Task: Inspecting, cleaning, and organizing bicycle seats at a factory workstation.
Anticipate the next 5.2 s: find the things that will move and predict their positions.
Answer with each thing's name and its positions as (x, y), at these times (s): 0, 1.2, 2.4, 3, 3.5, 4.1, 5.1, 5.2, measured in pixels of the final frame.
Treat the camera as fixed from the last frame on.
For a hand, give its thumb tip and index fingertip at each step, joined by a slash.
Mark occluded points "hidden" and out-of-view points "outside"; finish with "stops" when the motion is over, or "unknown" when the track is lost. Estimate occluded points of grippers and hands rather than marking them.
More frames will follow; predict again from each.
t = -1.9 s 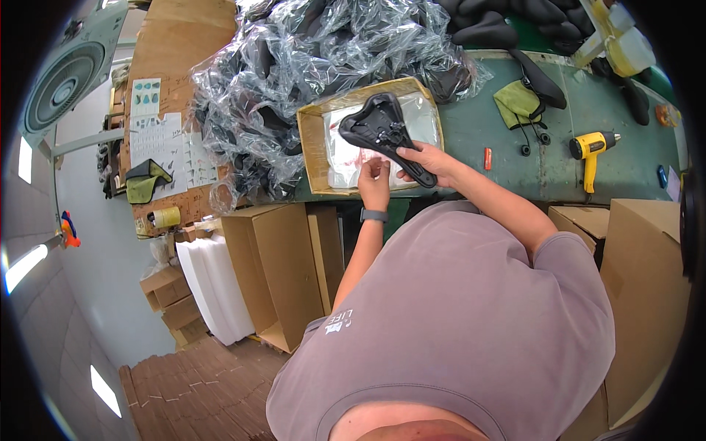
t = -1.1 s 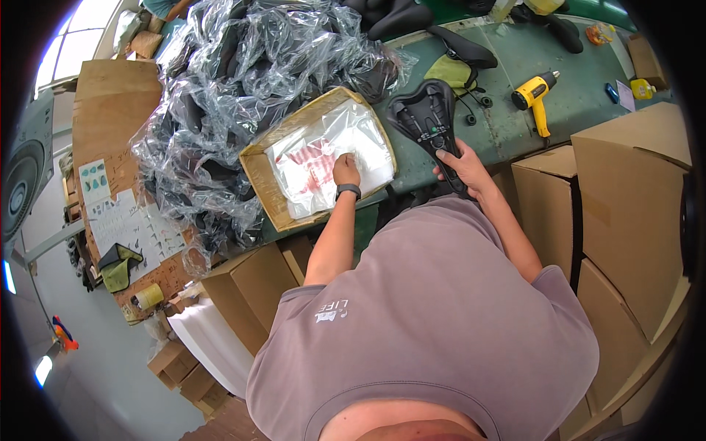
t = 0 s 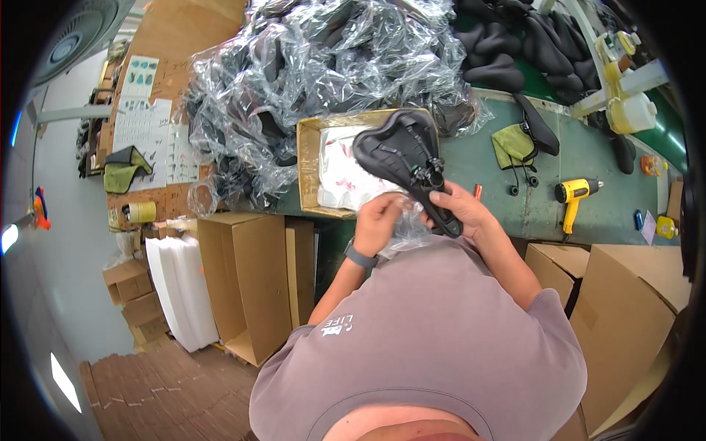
black bicycle seat: (406, 163) (219, 64) hidden hidden hidden hidden hidden hidden
black bicycle seat: (538, 127) (538, 127) (474, 109) (444, 166) (472, 181) (440, 194) (351, 161) (332, 172)
clear plastic bag: (406, 226) (217, 64) hidden hidden hidden hidden hidden hidden
clear plastic bag: (345, 168) (345, 168) (345, 168) (345, 168) (376, 160) (376, 160) (276, 191) (276, 194)
left hand: (401, 201)/(406, 205) (219, 83)/(223, 82) (515, 248)/(531, 212) (388, 112)/(392, 120) (425, 168)/(421, 167) (400, 157)/(401, 158) (273, 173)/(278, 169) (291, 174)/(297, 173)
right hand: (431, 196)/(421, 189) (481, 73)/(497, 57) (513, 176)/(475, 162) (494, 185)/(445, 221) (461, 229)/(474, 219) (443, 215)/(447, 220) (398, 197)/(387, 181) (380, 227)/(382, 193)

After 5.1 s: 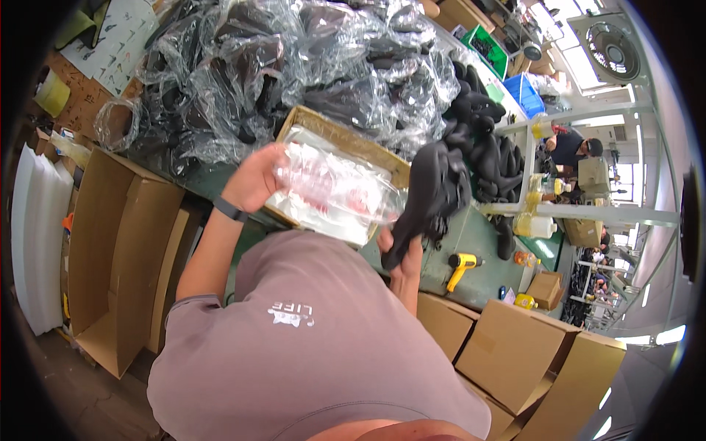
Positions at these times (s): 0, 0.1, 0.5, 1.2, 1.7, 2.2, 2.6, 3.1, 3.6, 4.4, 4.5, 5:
black bicycle seat: (430, 198) (421, 201) (439, 176) (294, 39) (301, 18) hidden hidden hidden hidden hidden hidden hidden
black bicycle seat: (452, 156) (452, 156) (452, 156) (452, 156) (452, 167) (437, 206) (434, 229) (434, 225) (418, 226) (415, 228) (415, 227) (415, 221)
clear plastic bag: (334, 185) (330, 188) (426, 176) (290, 37) (302, 18) hidden hidden hidden hidden hidden hidden hidden
green cloth with black trim: (435, 214) (435, 214) (435, 214) (435, 214) (435, 214) (435, 214) (435, 214) (433, 212) (423, 207) (401, 205) (399, 203) (421, 203)
small black roller tool: hidden hidden hidden hidden hidden (443, 242) (451, 239) (480, 248) (480, 248) (480, 248) (480, 248) (457, 256)
small black roller tool: (433, 242) (433, 242) (433, 242) (433, 242) (433, 242) (433, 242) (443, 238) (467, 261) stops
left hand: (281, 154)/(289, 152) (299, 165)/(303, 168) (382, 215)/(380, 191) (292, 96)/(282, 86) (382, 158)/(385, 149) (399, 206)/(394, 224) (396, 223)/(391, 248) (402, 225)/(403, 241) (381, 231)/(392, 243) (378, 235)/(387, 245) (380, 235)/(388, 246) (379, 224)/(389, 238)
right hand: (413, 235)/(391, 217) (396, 256)/(383, 225) (395, 207)/(408, 193) (426, 173)/(441, 180) (433, 178)/(433, 184) (419, 252)/(417, 250) (431, 240)/(441, 237) (430, 221)/(433, 217) (417, 217)/(419, 212) (402, 219)/(399, 210) (407, 213)/(405, 207) (439, 265)/(454, 270)

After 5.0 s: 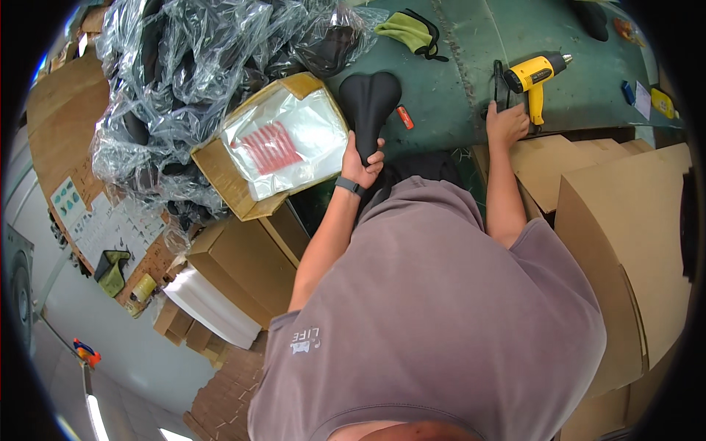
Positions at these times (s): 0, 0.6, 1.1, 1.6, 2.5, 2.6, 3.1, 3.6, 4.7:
black bicycle seat: (368, 107) (375, 100) (373, 104) (376, 102) (378, 99) (378, 100) (371, 115) (354, 188) (276, 245)
small black roller tool: (495, 94) (367, 152) (378, 102) (385, 86) (390, 73) (390, 64) (421, 69) (442, 92) (442, 92)
left hand: (352, 130)/(375, 135) (376, 124)/(397, 130) (382, 120)/(408, 125) (379, 122)/(405, 127) (377, 122)/(402, 126) (374, 128)/(398, 132) (339, 144)/(365, 158) (298, 199)/(320, 218) (264, 229)/(281, 242)
right hand: (495, 102)/(523, 100) (378, 134)/(401, 123) (377, 88)/(405, 88) (375, 76)/(409, 82) (373, 66)/(400, 64) (373, 62)/(397, 68) (418, 61)/(429, 39) (389, 164)/(372, 146) (305, 221)/(303, 203)

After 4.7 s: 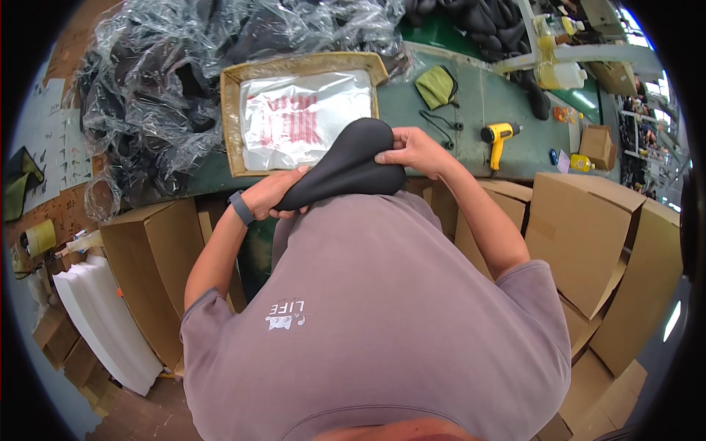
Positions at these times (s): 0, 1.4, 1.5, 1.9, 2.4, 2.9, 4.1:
black bicycle seat: (351, 168) (299, 127) (302, 130) (320, 143) (322, 148) (300, 139) (293, 148)
left hand: (306, 165)/(311, 193) (230, 157)/(266, 176) (237, 160)/(269, 182) (301, 171)/(284, 145) (326, 152)/(301, 120) (312, 139)/(278, 110) (296, 146)/(275, 120)
right hand: (379, 159)/(372, 147) (347, 67)/(322, 65) (339, 84)/(317, 70) (332, 144)/(324, 118) (332, 147)/(318, 122) (307, 129)/(300, 108) (277, 86)/(282, 79)

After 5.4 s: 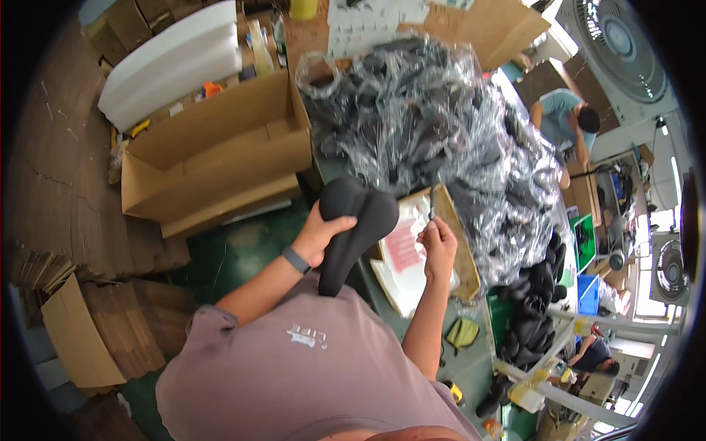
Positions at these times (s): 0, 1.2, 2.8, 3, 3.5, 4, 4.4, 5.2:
black bicycle seat: (353, 226) (252, 126) (414, 340) (419, 342) (427, 340) (432, 345) (444, 358) (448, 314)
small metal snips: (431, 207) outside hidden hidden hidden hidden hidden hidden
left hand: (354, 220)/(348, 195) (244, 117)/(248, 111) (412, 321)/(421, 320) (417, 330)/(428, 324) (424, 330)/(433, 324) (436, 334)/(441, 325) (417, 284)/(412, 275) (423, 265)/(418, 268)
right hand: (431, 224)/(430, 216) outside (398, 375)/(428, 364) (402, 377)/(432, 364) (413, 374)/(440, 360) (420, 376)/(445, 363) (425, 386)/(452, 378) (434, 325)/(437, 322)

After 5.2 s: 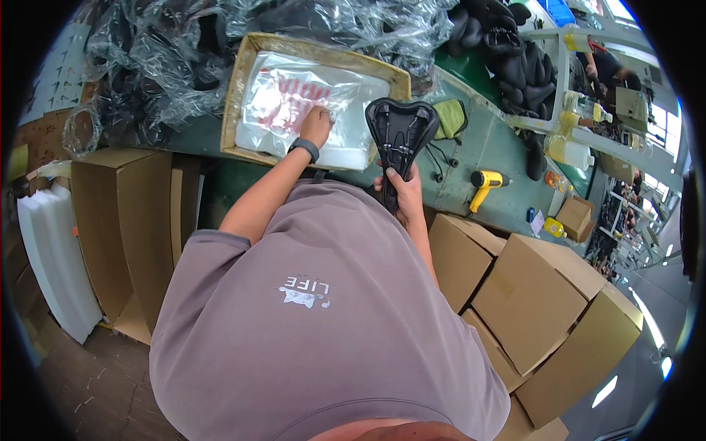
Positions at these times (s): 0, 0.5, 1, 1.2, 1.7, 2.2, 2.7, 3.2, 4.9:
black bicycle seat: (398, 141) (311, 93) (414, 89) (344, 119) outside outside hidden hidden hidden
black bicycle seat: hidden hidden hidden hidden (518, 20) (476, 37) (506, 88) (427, 164) (332, 134)
clear plastic bag: (309, 110) (273, 116) (286, 106) (294, 76) outside outside hidden hidden hidden
left hand: (329, 110)/(329, 115) (302, 132)/(307, 135) (215, 104)/(224, 105) (285, 94)/(295, 95) outside outside (411, 91)/(419, 82) (469, 159)/(485, 130) (321, 106)/(324, 105)
right hand: (390, 169)/(395, 158) (321, 120)/(315, 116) (394, 143)/(372, 120) (368, 164)/(391, 108) (421, 56)/(446, 23) (463, 42)/(478, 57) (493, 128)/(470, 108) (453, 172)/(405, 162) (347, 154)/(360, 126)

